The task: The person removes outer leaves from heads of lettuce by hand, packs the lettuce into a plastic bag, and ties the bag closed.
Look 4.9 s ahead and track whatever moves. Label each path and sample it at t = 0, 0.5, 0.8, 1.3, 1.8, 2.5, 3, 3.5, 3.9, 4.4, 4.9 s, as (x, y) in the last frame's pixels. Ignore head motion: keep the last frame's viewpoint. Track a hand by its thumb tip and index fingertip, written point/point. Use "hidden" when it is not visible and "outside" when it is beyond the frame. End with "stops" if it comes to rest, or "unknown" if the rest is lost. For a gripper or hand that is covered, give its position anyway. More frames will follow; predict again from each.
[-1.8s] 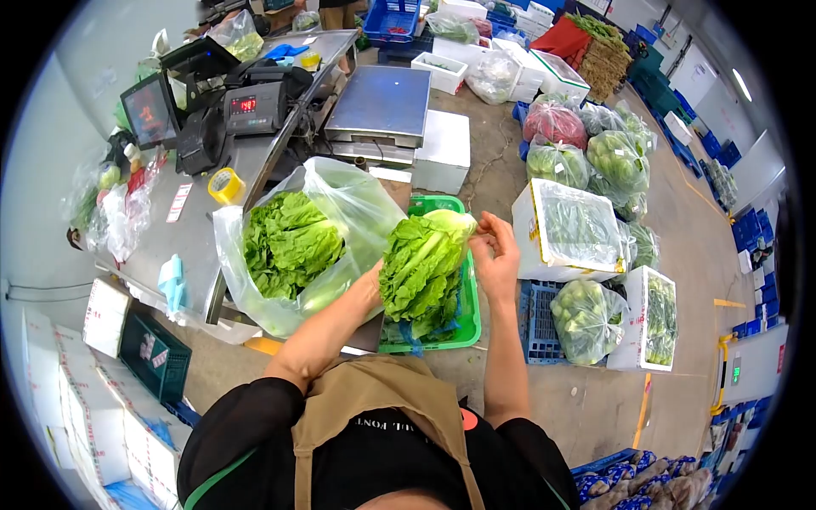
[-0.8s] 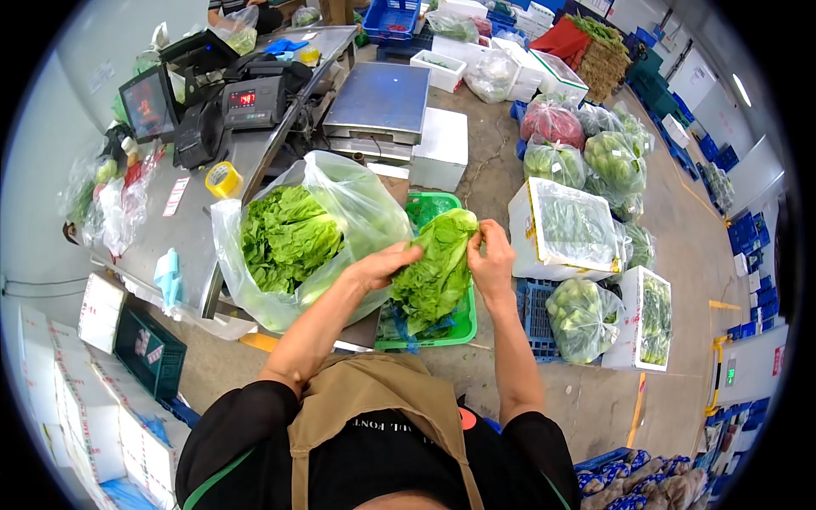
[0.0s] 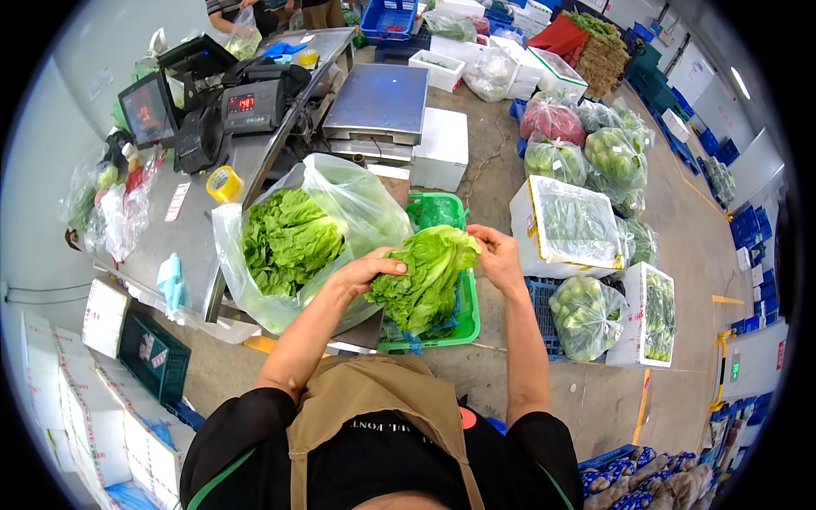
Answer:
head of romaine lettuce: (425, 272) (375, 242) (385, 236) (376, 256) (353, 284) (333, 258) (322, 255) (330, 277) (313, 285) stops
clear plastic bag of lettuce: (307, 241) (307, 241) (307, 241) (307, 241) (307, 241) (310, 245) (305, 246) (301, 248) (298, 248) (291, 251) (272, 256)
left hand: (404, 268)/(422, 255) (370, 243)/(405, 249) (373, 230)/(408, 228) (368, 240)/(398, 255) (315, 267)/(338, 268) (321, 288)/(339, 258) (313, 277)/(327, 243) (324, 302)/(348, 293) (292, 302)/(285, 260) (238, 308)/(234, 299) (187, 272)/(191, 268)
right hand: (473, 239)/(470, 234) (473, 248)/(477, 236) (448, 222)/(435, 203) (425, 256)/(417, 241) (449, 252)/(439, 235) (391, 213)/(385, 206) (358, 279)/(352, 270) (370, 289)/(362, 287) (331, 299)/(335, 293) (320, 297)/(325, 286) (328, 218)/(344, 185)

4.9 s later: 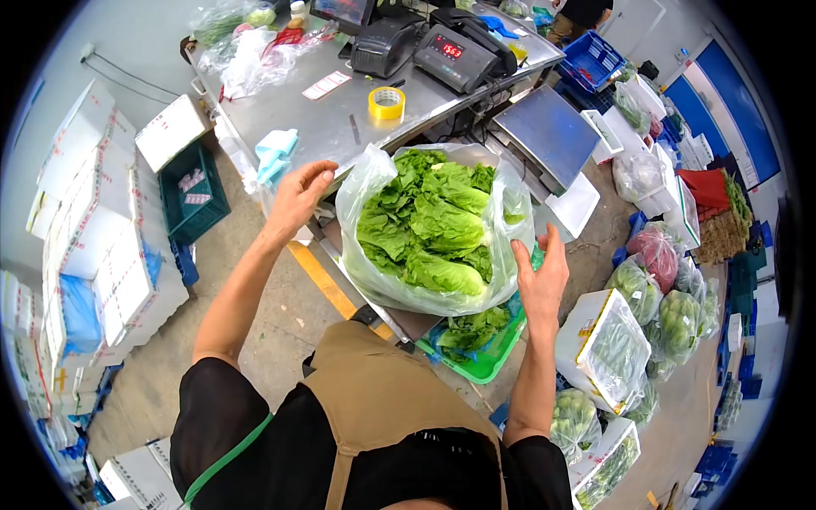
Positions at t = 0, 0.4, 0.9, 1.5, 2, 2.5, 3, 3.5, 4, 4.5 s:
head of romaine lettuce: (444, 274) (444, 274) (445, 272) (442, 293) hidden hidden hidden hidden hidden hidden
clear plastic bag of lettuce: (436, 229) (427, 216) (427, 203) (442, 219) (477, 251) (474, 257) (468, 257) (461, 258) (461, 260) (464, 270)
left hand: (331, 174)/(334, 171) (345, 152)/(356, 158) (375, 155)/(384, 156) (395, 184)/(412, 192) (396, 154)/(418, 186) (441, 182)/(449, 201) (438, 188)/(430, 195) (429, 181)/(418, 187) (433, 188)/(421, 192) (442, 210)/(430, 215)
right hand: (516, 243)/(546, 227) (484, 218)/(520, 203) (499, 220)/(498, 244) (508, 257)/(501, 275) (499, 223)/(490, 245) (465, 283)/(482, 249) (570, 467)/(581, 477) (567, 473)/(577, 483) (563, 470)/(573, 478) (558, 453)/(567, 458)

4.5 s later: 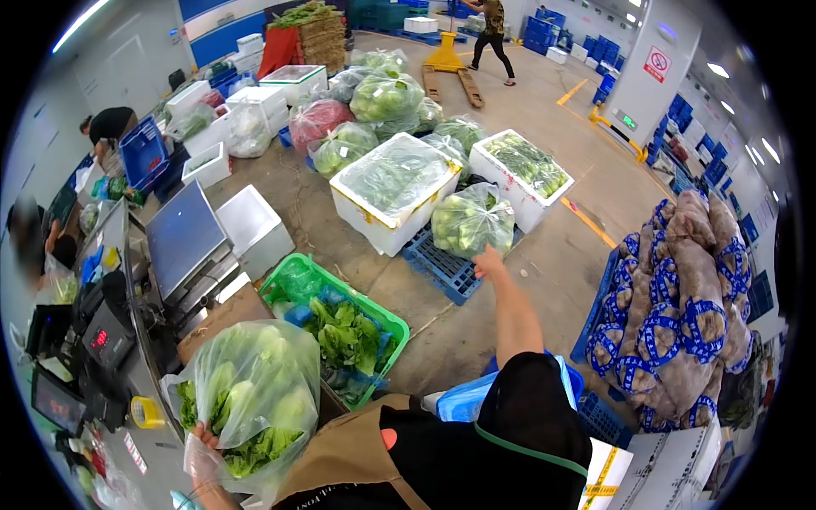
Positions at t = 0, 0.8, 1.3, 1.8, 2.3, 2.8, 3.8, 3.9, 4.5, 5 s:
clear plastic bag of lettuce: (247, 403) (213, 427) (217, 430) (211, 416) (210, 391) (187, 387) (190, 405) (203, 404) (181, 413) (200, 440)
left hand: (196, 423)/(201, 430) (182, 430)/(188, 422) (222, 444)/(220, 430) (242, 454)/(241, 445) (215, 445)/(225, 441) (192, 427)/(192, 423) (201, 423)/(207, 425) (209, 424)/(214, 427) (187, 425)/(194, 426) (187, 421)/(189, 407)
right hand: (473, 261)/(483, 245) (208, 413)/(202, 420) (236, 436)/(213, 435) (200, 427)/(181, 425) (188, 427)/(195, 436) (198, 424)/(207, 425) (210, 402)/(214, 403) (233, 400)/(241, 401) (202, 396)/(202, 407) (177, 410)/(189, 395)

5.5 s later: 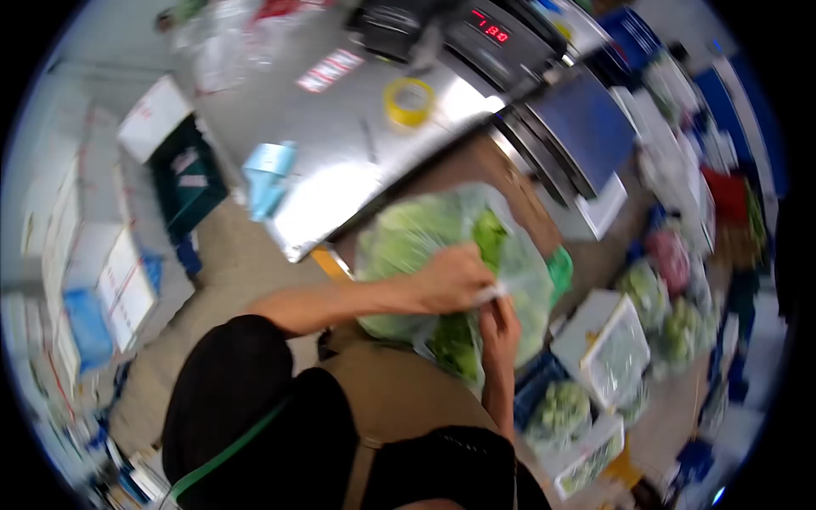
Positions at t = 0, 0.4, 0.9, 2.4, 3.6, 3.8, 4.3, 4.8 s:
clear plastic bag of lettuce: (454, 274) (466, 283) (432, 288) (531, 348) (489, 311) (489, 308) (484, 295) (477, 295)
light blue label backing strip: (268, 177) (268, 177) (268, 177) (484, 373) (400, 334) (399, 326) hidden hidden
white sticker label: hidden hidden hidden (540, 372) (533, 314) (532, 313) (521, 296) (517, 293)
left hand: (490, 294)/(488, 291) (495, 263)/(498, 264) (464, 251)/(471, 238) (501, 402)/(514, 384) (447, 297)/(463, 283) (443, 293)/(461, 280) (476, 273)/(473, 266) (476, 257)/(470, 253)
right hand: (479, 321)/(487, 294) (452, 324)/(463, 327) (454, 314)/(455, 307) (543, 380)/(543, 375) (533, 338)/(527, 328) (528, 346)/(525, 335) (441, 442)/(438, 441) (518, 423)/(516, 418)

